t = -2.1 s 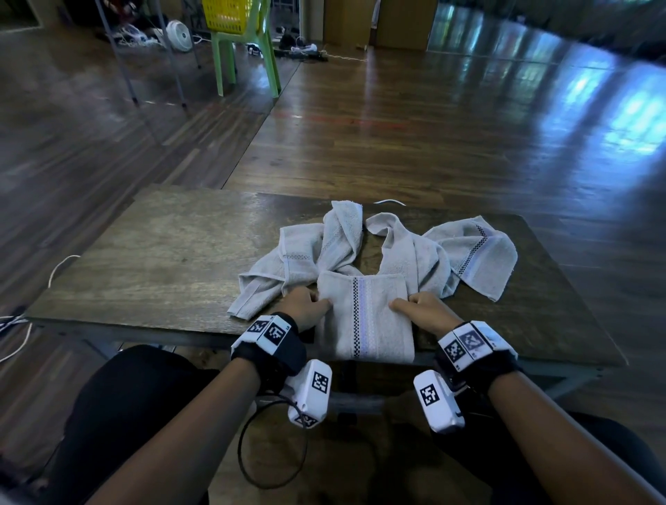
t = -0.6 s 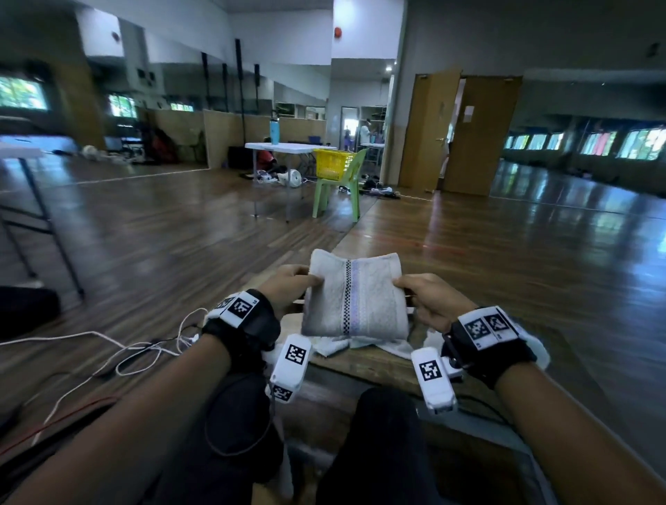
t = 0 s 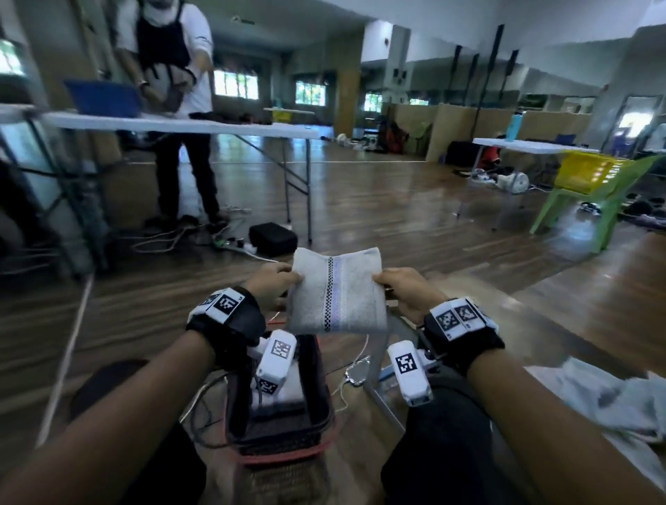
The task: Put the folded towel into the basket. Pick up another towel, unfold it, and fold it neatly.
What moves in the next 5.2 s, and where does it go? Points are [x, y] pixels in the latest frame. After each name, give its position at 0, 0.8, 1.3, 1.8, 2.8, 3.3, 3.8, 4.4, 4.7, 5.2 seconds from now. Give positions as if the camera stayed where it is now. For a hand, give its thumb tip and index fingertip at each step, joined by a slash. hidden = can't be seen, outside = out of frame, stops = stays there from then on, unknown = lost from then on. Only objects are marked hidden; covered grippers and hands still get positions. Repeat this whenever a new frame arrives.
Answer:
light grey towel with checkered stripe: [336, 292] [275, 372] [276, 373] [276, 378] [275, 381] [276, 377] [276, 377] hidden hidden hidden
light grey towel with checkered stripe: [598, 396] [598, 396] [598, 396] [598, 396] [598, 396] [598, 396] [598, 396] [598, 396] [598, 396] [607, 383]
left hand: [302, 278]/[308, 277] [252, 371]/[256, 373] [255, 369]/[255, 369] [254, 375]/[249, 372] [269, 376]/[262, 366] [269, 352]/[260, 358] [336, 264]/[327, 262] [504, 299]/[493, 290] [563, 352]/[555, 343] [564, 398]/[573, 403]
right hand: [374, 278]/[366, 281] [292, 360]/[292, 365] [293, 363]/[295, 370] [294, 365]/[294, 366] [282, 376]/[288, 362] [291, 355]/[296, 354] [363, 274]/[370, 273] [571, 316]/[580, 322] [628, 385]/[632, 393] [590, 415]/[583, 403]

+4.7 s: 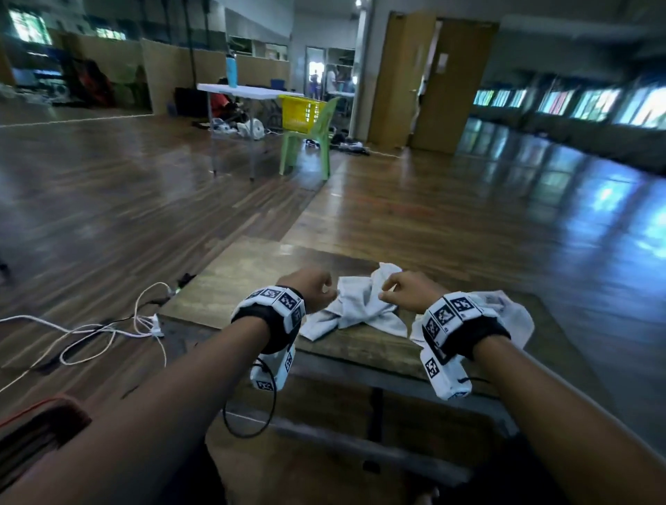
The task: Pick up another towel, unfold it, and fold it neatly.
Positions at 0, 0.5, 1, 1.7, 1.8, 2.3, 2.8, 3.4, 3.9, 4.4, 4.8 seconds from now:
light grey towel with checkered stripe: [357, 303] [367, 285] [361, 283] [358, 281] [360, 279] [371, 280] [361, 283] [367, 281] [410, 200] [429, 82] [403, 154]
left hand: [337, 289]/[329, 283] [347, 317]/[353, 315] [338, 314]/[340, 317] [342, 280]/[344, 280] [345, 281]/[347, 281] [359, 295]/[358, 298] [330, 267]/[332, 269] [313, 264]/[313, 264] [305, 116]/[292, 129] outside [287, 19]/[292, 14]
right hand: [379, 293]/[382, 296] [364, 318]/[358, 310] [364, 315]/[357, 310] [361, 291]/[361, 292] [364, 282]/[360, 283] [372, 294]/[373, 296] [398, 300]/[395, 297] [442, 292]/[440, 288] [529, 151]/[531, 143] outside [530, 43]/[540, 47]

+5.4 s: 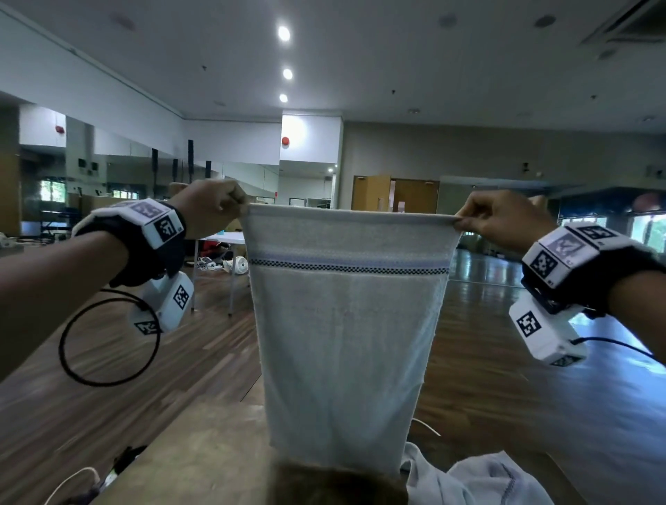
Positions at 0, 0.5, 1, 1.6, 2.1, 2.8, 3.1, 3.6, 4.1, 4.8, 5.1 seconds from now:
light grey towel with checkered stripe: [346, 335] [330, 447] outside outside outside outside outside outside outside outside outside
left hand: [246, 208]/[244, 207] [242, 337]/[242, 341] [243, 493]/[242, 496] [256, 476]/[258, 477] [258, 482]/[256, 483] [263, 477]/[258, 478] [259, 475]/[259, 476] [258, 477]/[256, 476] [255, 472]/[257, 464] [239, 447]/[245, 444] [232, 416]/[230, 420]
right hand: [448, 227]/[457, 227] [428, 349]/[430, 351] outside [393, 487]/[391, 495] [391, 498]/outside [388, 491]/[386, 493] [388, 497]/[388, 495] [390, 493]/[389, 485] [391, 488]/[386, 482] [423, 471]/[415, 466] [444, 448]/[441, 450]

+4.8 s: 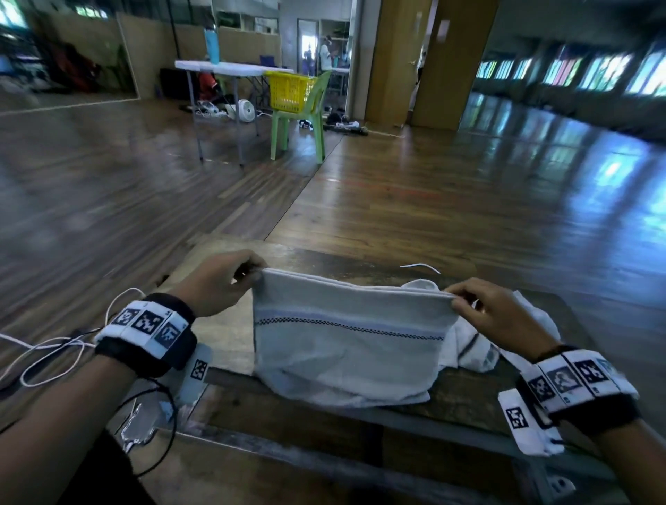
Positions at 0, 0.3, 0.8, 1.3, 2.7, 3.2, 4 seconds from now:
light grey towel with checkered stripe: [351, 338] [359, 341] [367, 285] [350, 334] [343, 351] [342, 342] [342, 335]
left hand: [257, 273]/[263, 271] [240, 238]/[239, 243] [245, 174]/[247, 173] [254, 320]/[255, 316] [275, 311]/[276, 311] [269, 301]/[272, 297] [271, 344]/[277, 336]
right hand: [452, 302]/[444, 298] [498, 281]/[495, 282] [503, 202]/[495, 201] [463, 346]/[458, 345] [406, 322]/[401, 323] [411, 311]/[405, 310] [425, 353]/[416, 350]

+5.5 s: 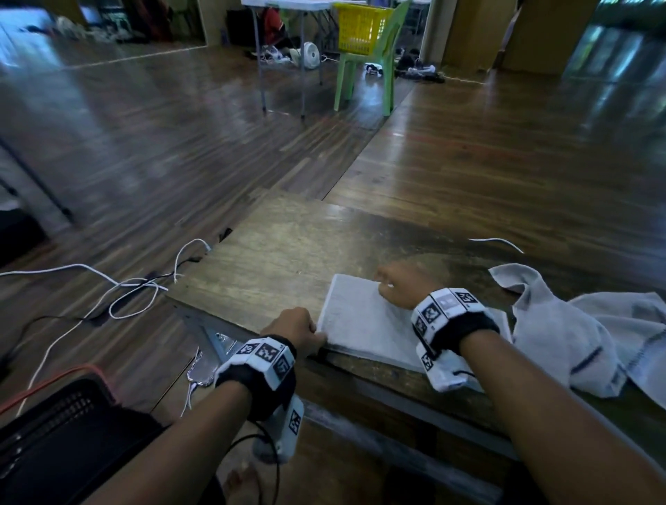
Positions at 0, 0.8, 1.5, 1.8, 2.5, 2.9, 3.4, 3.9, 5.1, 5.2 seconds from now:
light grey towel with checkered stripe: [385, 325] [395, 318] [421, 330] [424, 330] [423, 328] [428, 333] [436, 375] [431, 375] [436, 367] [435, 368]
left hand: [325, 334]/[306, 341] [346, 290]/[338, 278] [448, 388]/[448, 375] [450, 387]/[452, 370] [461, 384]/[464, 371] [414, 320]/[419, 305] [410, 356]/[393, 360] [395, 319]/[395, 320] [427, 354]/[415, 319] [427, 354]/[413, 317]
right hand: [380, 286]/[373, 280] [402, 245]/[398, 240] [458, 311]/[466, 310] [471, 305]/[472, 304] [472, 309]/[470, 308] [465, 348]/[443, 350] [480, 351]/[459, 343] [472, 332]/[470, 327] [454, 358]/[459, 325] [450, 363]/[459, 328]

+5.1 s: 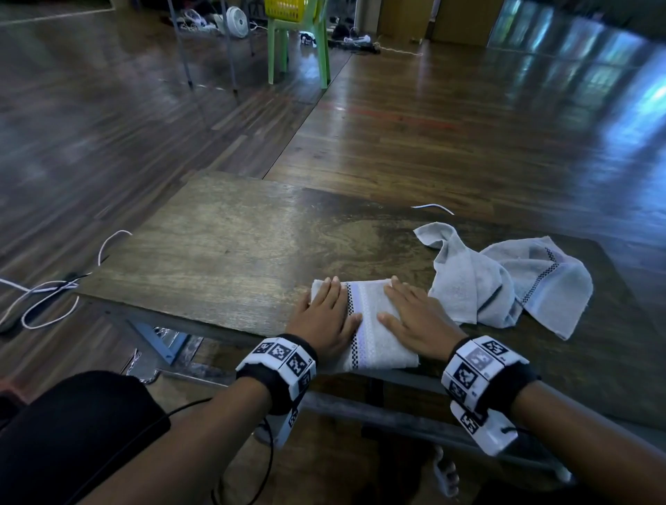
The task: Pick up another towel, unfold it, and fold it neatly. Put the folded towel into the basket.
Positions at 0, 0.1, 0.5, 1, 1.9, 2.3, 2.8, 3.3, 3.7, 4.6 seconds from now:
light grey towel with checkered stripe: [365, 324] [365, 325] [365, 325] [361, 326] [346, 351] [328, 341] [27, 384] outside outside outside
left hand: [356, 312]/[344, 283] [356, 313]/[343, 281] [339, 301]/[331, 274] [319, 300]/[300, 316] [305, 334]/[307, 335] [256, 316]/[262, 309] outside unknown
right hand: [380, 312]/[385, 283] [377, 318]/[385, 286] [387, 312]/[393, 281] [397, 306]/[402, 321] [390, 342]/[386, 341] [405, 313]/[393, 319] [133, 301]/[122, 312] outside outside outside

